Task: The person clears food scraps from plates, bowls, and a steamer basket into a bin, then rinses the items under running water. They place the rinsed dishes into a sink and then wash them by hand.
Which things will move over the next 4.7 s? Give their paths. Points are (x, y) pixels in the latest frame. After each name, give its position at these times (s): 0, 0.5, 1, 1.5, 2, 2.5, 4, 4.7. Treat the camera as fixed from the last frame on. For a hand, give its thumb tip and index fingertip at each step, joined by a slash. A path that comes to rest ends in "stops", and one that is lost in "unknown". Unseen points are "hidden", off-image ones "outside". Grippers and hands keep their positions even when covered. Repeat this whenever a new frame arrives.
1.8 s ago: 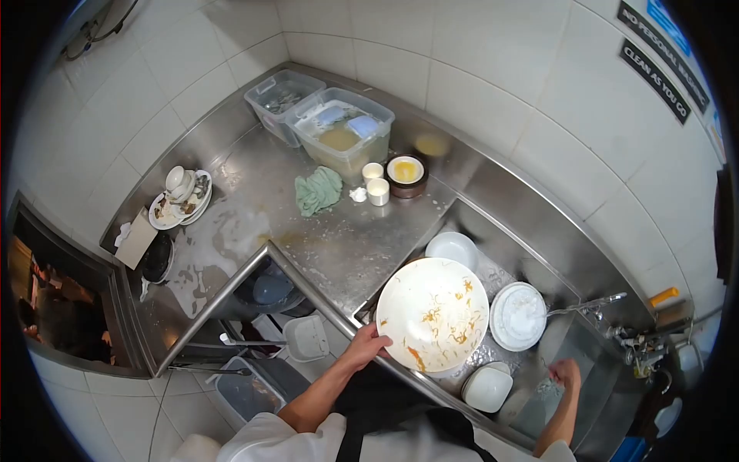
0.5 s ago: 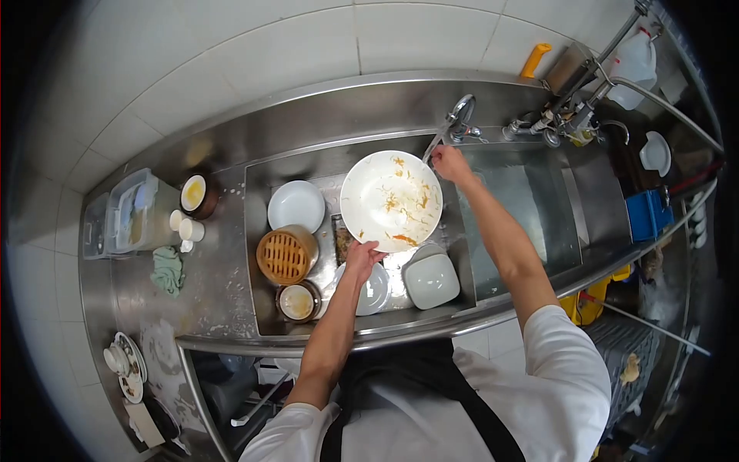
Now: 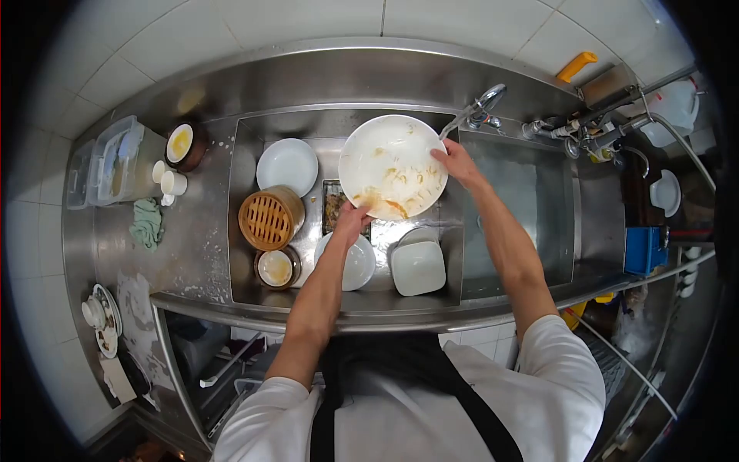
large round white plate: (393, 166) (395, 178) (371, 174) (405, 193) (410, 165) (401, 169) stops
square white dish: (95, 316) (95, 316) (95, 316) (95, 316) (95, 316) (95, 316) (195, 233) (327, 207)
small white bowl: (87, 315) (87, 315) (87, 315) (87, 315) (87, 315) (87, 315) (230, 238) (363, 178)
left hand: (371, 208)/(368, 200) (354, 186)/(371, 185) (329, 184)/(349, 177) (384, 214)/(385, 214) (246, 284)/(247, 273) (108, 335)/(108, 332) (202, 265)/(204, 245) (321, 235)/(322, 220)
right hand: (433, 156)/(430, 152) (435, 178)/(437, 175) (390, 198)/(389, 190) (435, 209)/(441, 199) (419, 191)/(427, 191) (387, 175)/(387, 176) (179, 244)/(176, 235) (369, 186)/(381, 166)

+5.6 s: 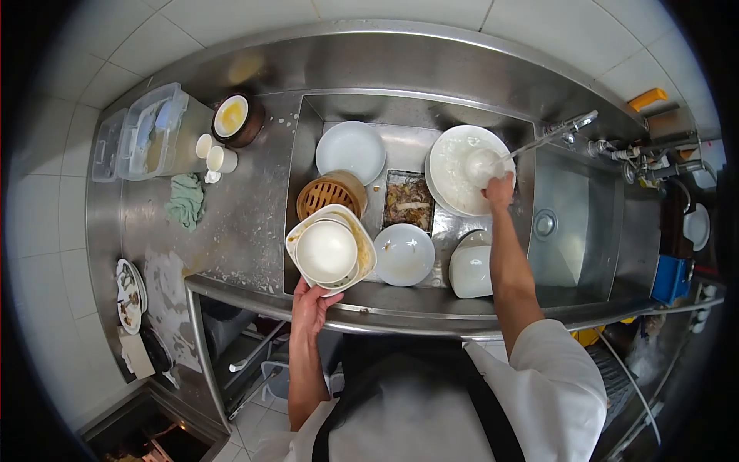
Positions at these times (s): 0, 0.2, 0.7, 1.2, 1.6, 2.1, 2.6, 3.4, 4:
square white dish: (331, 247) (322, 245) (325, 233) (404, 230) (406, 230) (389, 234) (354, 225) (398, 231) (400, 230)
small white bowl: (485, 169) (445, 142) (406, 136) stops
small white bowl: (327, 251) (319, 247) (328, 232) (404, 220) (492, 163) (485, 156) (416, 128) (410, 137) (410, 137)
small sauce dish with brown stains: hidden hidden hidden hidden (420, 217) (404, 220) (368, 208) (414, 207) (484, 164)
small saucer with green bits: hidden hidden hidden (402, 246) (400, 247) (386, 251) (355, 243) (411, 236) (410, 237)
small sauce dish with brown stains: hidden hidden hidden hidden (388, 217) (371, 222) (335, 216) (385, 216) (383, 217)
left hand: (327, 285)/(323, 265) (319, 282)/(315, 263) (320, 267)/(315, 246) (387, 255)/(390, 236) (388, 255)/(386, 235) (372, 261)/(371, 240) (343, 254)/(340, 236) (377, 256)/(381, 234) (378, 258)/(380, 237)
right hand: (493, 178)/(500, 174) (456, 152)/(463, 142) (387, 142)/(388, 128) (426, 215)/(424, 210) (506, 174)/(514, 175) (478, 169)/(472, 172) (425, 141)/(420, 146) (420, 215)/(414, 199) (478, 168)/(482, 165)

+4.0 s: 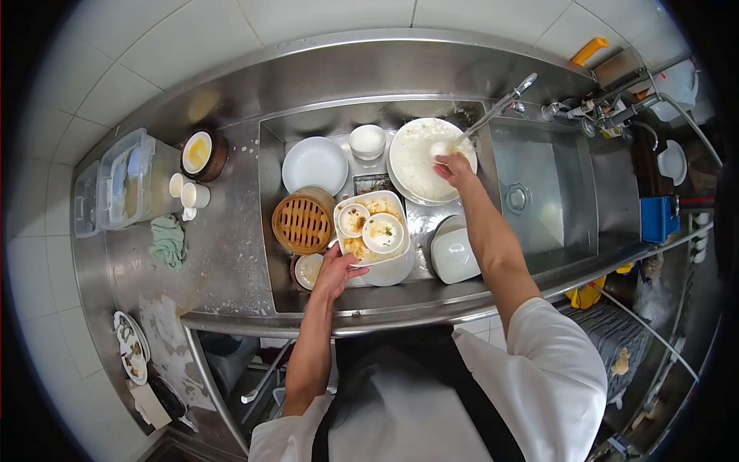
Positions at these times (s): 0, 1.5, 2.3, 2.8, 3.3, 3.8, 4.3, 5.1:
square white dish: (372, 228) (299, 258) (383, 226) (339, 229) (302, 241) (368, 220) (390, 225) (317, 270)
small sauce dish with brown stains: (442, 151) (121, 193) hidden hidden hidden hidden hidden hidden
small saucer with green bits: (383, 233) (311, 261) (447, 145) (411, 148) (93, 216) hidden hidden hidden
small sauce dish with brown stains: (353, 219) (279, 257) (376, 219) (333, 223) (295, 236) (357, 216) (410, 190) (302, 197)
left hand: (356, 258)/(355, 239) (295, 292)/(288, 270) (366, 253)/(365, 239) (326, 259)/(324, 238) (294, 273)/(292, 252) (348, 246)/(351, 230) (372, 248)/(371, 234) (303, 300)/(302, 277)
right hand: (437, 156)/(441, 153) (362, 120)/(351, 117) (453, 143)/(457, 138) (408, 149)/(409, 144) (233, 169)/(230, 170) (365, 212)/(341, 197) (419, 186)/(416, 173) (297, 202)/(293, 195)

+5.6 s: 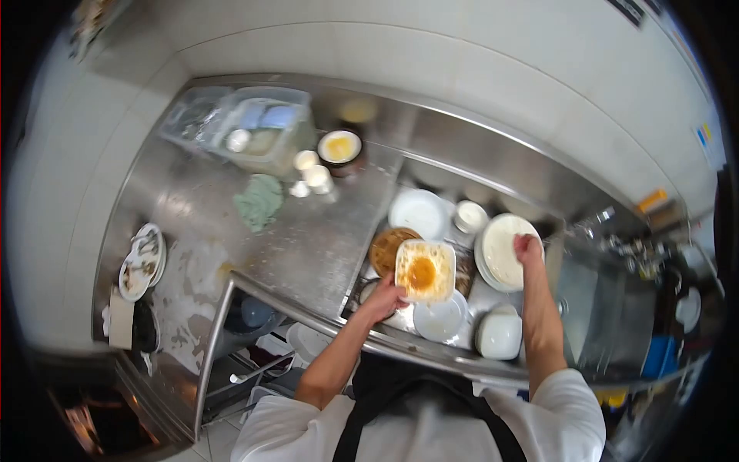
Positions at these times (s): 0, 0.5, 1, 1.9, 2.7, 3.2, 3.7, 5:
square white dish: (425, 270) (519, 245) (521, 248) (519, 248) (524, 247) (525, 257) stops
left hand: (406, 292)/(407, 273) (514, 265)/(512, 256) (507, 252)/(498, 244) (509, 255)/(508, 243) (506, 250)/(504, 229) (512, 265)/(513, 259) (509, 264)/(512, 257) (513, 260)/(509, 250)
right hand: (520, 229)/(518, 230) (519, 245)/(520, 235) (529, 252)/(531, 248) (518, 268)/(512, 259) (511, 264)/(513, 260) (523, 257)/(527, 250) (518, 256)/(512, 248) (515, 261)/(516, 244)

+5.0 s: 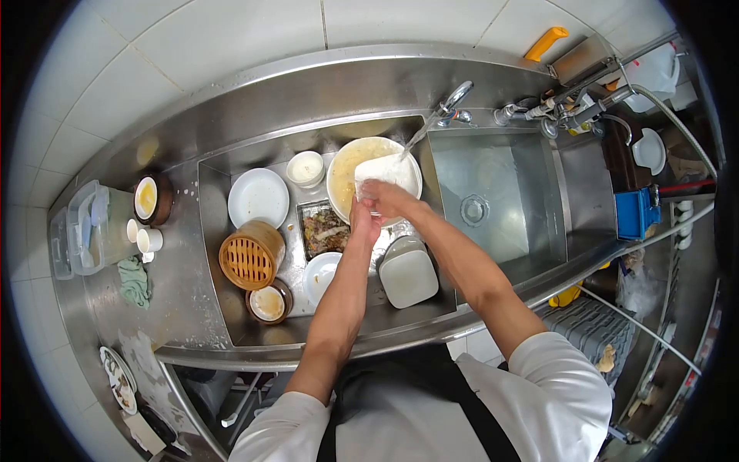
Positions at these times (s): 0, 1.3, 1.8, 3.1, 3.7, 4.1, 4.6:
square white dish: (386, 185) (368, 183) (385, 185) (347, 198) (371, 176) (384, 160) (404, 281)
left hand: (371, 198)/(365, 185) (354, 206)/(343, 184) (366, 204)/(355, 186) (320, 210)/(317, 207) (352, 175)/(357, 175) (389, 212)/(390, 212) (412, 157)/(416, 154)
right hand: (372, 198)/(366, 177) (388, 202)/(391, 199) (400, 162)/(401, 156) (386, 187)/(386, 168) (372, 208)/(361, 203) (405, 154)/(407, 144) (420, 261)/(410, 259)

